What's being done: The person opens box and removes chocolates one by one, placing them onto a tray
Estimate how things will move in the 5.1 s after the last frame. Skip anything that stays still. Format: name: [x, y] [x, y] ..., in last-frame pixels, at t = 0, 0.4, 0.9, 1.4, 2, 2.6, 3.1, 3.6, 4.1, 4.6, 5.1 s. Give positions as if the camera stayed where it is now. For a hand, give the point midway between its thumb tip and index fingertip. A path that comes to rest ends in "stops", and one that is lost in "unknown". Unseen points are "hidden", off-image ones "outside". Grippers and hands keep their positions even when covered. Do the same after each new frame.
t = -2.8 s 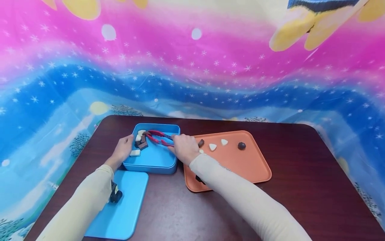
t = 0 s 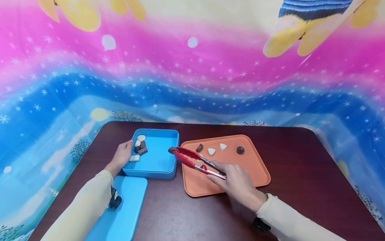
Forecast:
red metal tongs: [201, 164] [212, 166] [224, 170] [234, 172] [249, 171] [255, 173] [256, 173] [256, 170] [248, 166] [228, 160] [211, 157]
oval brown chocolate: [172, 150] [183, 151] [194, 155] [204, 156] [220, 155] [226, 157] [229, 156] stops
right hand: [211, 170] [221, 173] [232, 176] [244, 178] [259, 178] [265, 180] [264, 178] [264, 176] [255, 171] [233, 166] [216, 161]

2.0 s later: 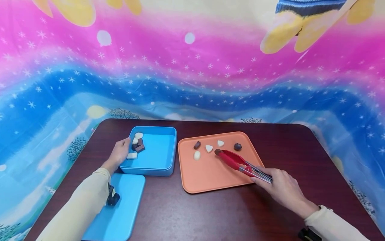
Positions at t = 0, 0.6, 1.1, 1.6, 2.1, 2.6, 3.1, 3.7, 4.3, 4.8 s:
red metal tongs: [247, 168] [252, 170] [253, 169] [253, 167] [245, 163] [225, 157] [208, 154] [193, 152] [176, 151] [166, 153]
oval brown chocolate: [218, 152] [224, 154] [227, 153] stops
right hand: [256, 174] [261, 176] [261, 174] [261, 172] [252, 168] [230, 163] [213, 158] [195, 156] [180, 152] [170, 155]

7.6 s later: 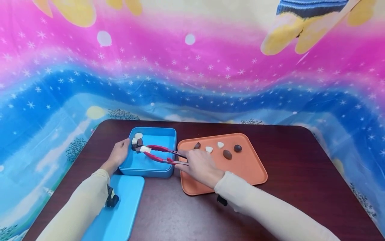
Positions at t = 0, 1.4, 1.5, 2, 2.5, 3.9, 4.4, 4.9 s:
red metal tongs: [171, 157] [217, 168] [220, 169] [224, 179] [223, 180] [214, 164] [198, 161] [183, 155]
rectangular white chocolate: [145, 149] [188, 154] [190, 155] [194, 167] stops
right hand: [177, 161] [225, 173] [227, 175] [230, 185] [228, 183] [220, 167] [204, 166] [188, 160]

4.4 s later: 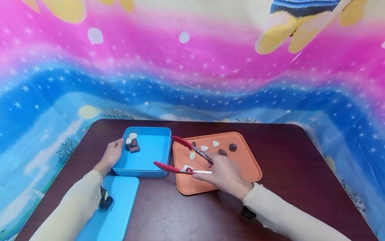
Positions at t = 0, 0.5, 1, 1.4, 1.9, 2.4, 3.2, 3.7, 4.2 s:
red metal tongs: [193, 161] [178, 154] [167, 154] [162, 152] [158, 151] [156, 152] [167, 148] [183, 156] [204, 166]
rectangular brown chocolate: [135, 149] [135, 149] [135, 149] [135, 149] [135, 149] [134, 147] [140, 139] [153, 143] [174, 151]
right hand: [199, 166] [183, 160] [171, 157] [164, 153] [163, 153] [162, 155] [173, 156] [191, 161] [212, 171]

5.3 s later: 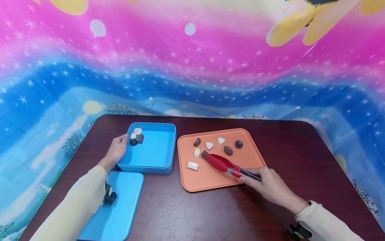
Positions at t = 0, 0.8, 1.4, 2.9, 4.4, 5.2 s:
red metal tongs: [235, 171] [237, 164] [221, 159] [177, 143] [161, 145] [161, 146]
right hand: [243, 176] [245, 170] [227, 162] [183, 149] [165, 147] [165, 149]

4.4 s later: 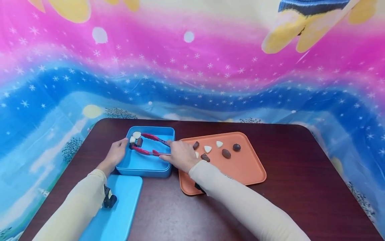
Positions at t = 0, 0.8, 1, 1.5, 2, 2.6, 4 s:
red metal tongs: [160, 148] [160, 149] [159, 149] [160, 149] [161, 149] [164, 150] [184, 155]
square brown chocolate: [139, 142] [138, 143] [138, 143] [137, 142] [137, 141] [139, 141] [157, 143]
right hand: [164, 150] [164, 153] [164, 153] [163, 152] [165, 151] [168, 153] [191, 161]

